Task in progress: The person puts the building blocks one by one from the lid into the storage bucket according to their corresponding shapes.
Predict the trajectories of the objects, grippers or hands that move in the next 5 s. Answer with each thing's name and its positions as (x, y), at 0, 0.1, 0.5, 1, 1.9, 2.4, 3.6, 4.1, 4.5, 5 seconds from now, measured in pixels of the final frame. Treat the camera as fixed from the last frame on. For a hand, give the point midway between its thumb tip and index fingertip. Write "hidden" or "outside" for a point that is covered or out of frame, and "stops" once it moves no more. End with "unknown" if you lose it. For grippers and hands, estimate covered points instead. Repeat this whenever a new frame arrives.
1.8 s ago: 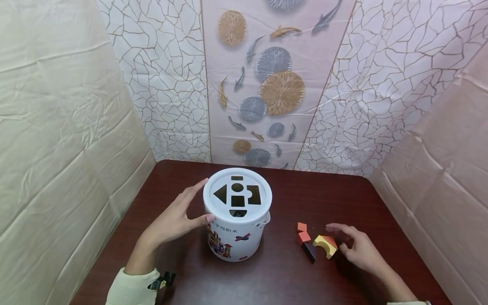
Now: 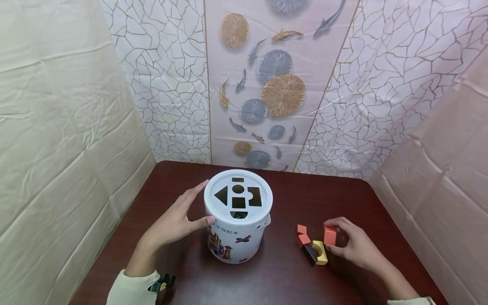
orange triangular block: (329, 236) (327, 234) (320, 225) (318, 218) (303, 203) (291, 198) (253, 187) (239, 185) (229, 188) (223, 192)
right hand: (328, 236) (327, 235) (322, 226) (321, 218) (307, 202) (294, 194) (256, 186) (243, 185) (234, 186) (227, 191)

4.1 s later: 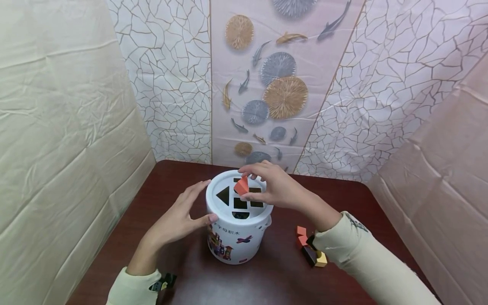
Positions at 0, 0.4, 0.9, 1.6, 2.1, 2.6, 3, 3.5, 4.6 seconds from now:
orange triangular block: (242, 186) (232, 188) (225, 191) hidden hidden hidden hidden hidden hidden
right hand: (246, 185) (237, 186) (229, 191) (246, 189) (278, 188) (301, 191) (309, 196) (317, 204) (323, 224)

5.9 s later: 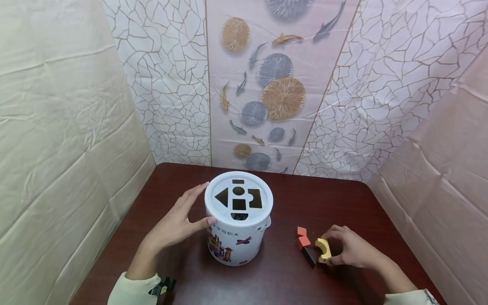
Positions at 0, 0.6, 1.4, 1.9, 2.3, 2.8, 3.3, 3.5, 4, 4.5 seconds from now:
yellow arch block: (324, 250) (327, 238) (317, 220) (303, 206) (293, 200) (282, 196) (273, 194) (270, 194) (265, 194) (259, 193)
right hand: (325, 252) (328, 240) (319, 222) (308, 207) (298, 202) (286, 197) (278, 196) (275, 195) (270, 194) (265, 193)

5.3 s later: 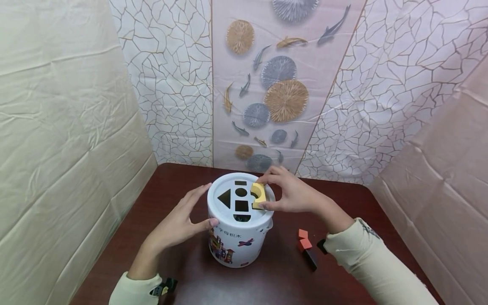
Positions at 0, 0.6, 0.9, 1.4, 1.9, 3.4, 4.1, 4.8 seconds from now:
right hand: (263, 196) (263, 197) (268, 196) (287, 197) (302, 204) (312, 229) (306, 234) (310, 227)

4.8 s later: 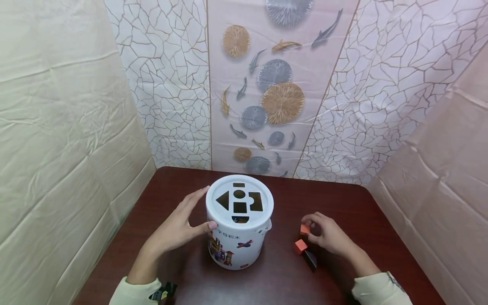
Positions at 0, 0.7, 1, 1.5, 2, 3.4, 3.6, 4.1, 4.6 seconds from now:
small orange cube block: (305, 230) (307, 217) (304, 213) (293, 205) (262, 205) hidden hidden hidden hidden
right hand: (308, 228) (313, 214) (310, 210) (300, 203) (269, 201) (255, 203) (272, 204) (297, 214) (311, 239)

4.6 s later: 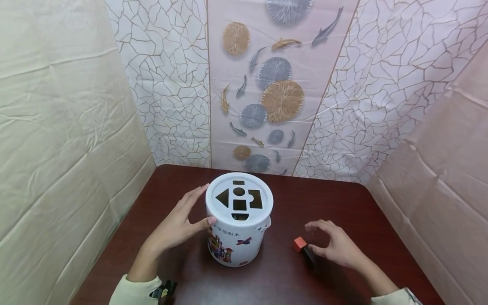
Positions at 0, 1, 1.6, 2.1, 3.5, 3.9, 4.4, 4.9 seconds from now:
dark brown triangular block: (308, 257) (310, 254) (313, 252) (311, 236) (279, 201) (261, 195) (236, 192) (222, 195)
right hand: (310, 236) (311, 255) (313, 253) (308, 237) (282, 203) (265, 199) (241, 196) (228, 197)

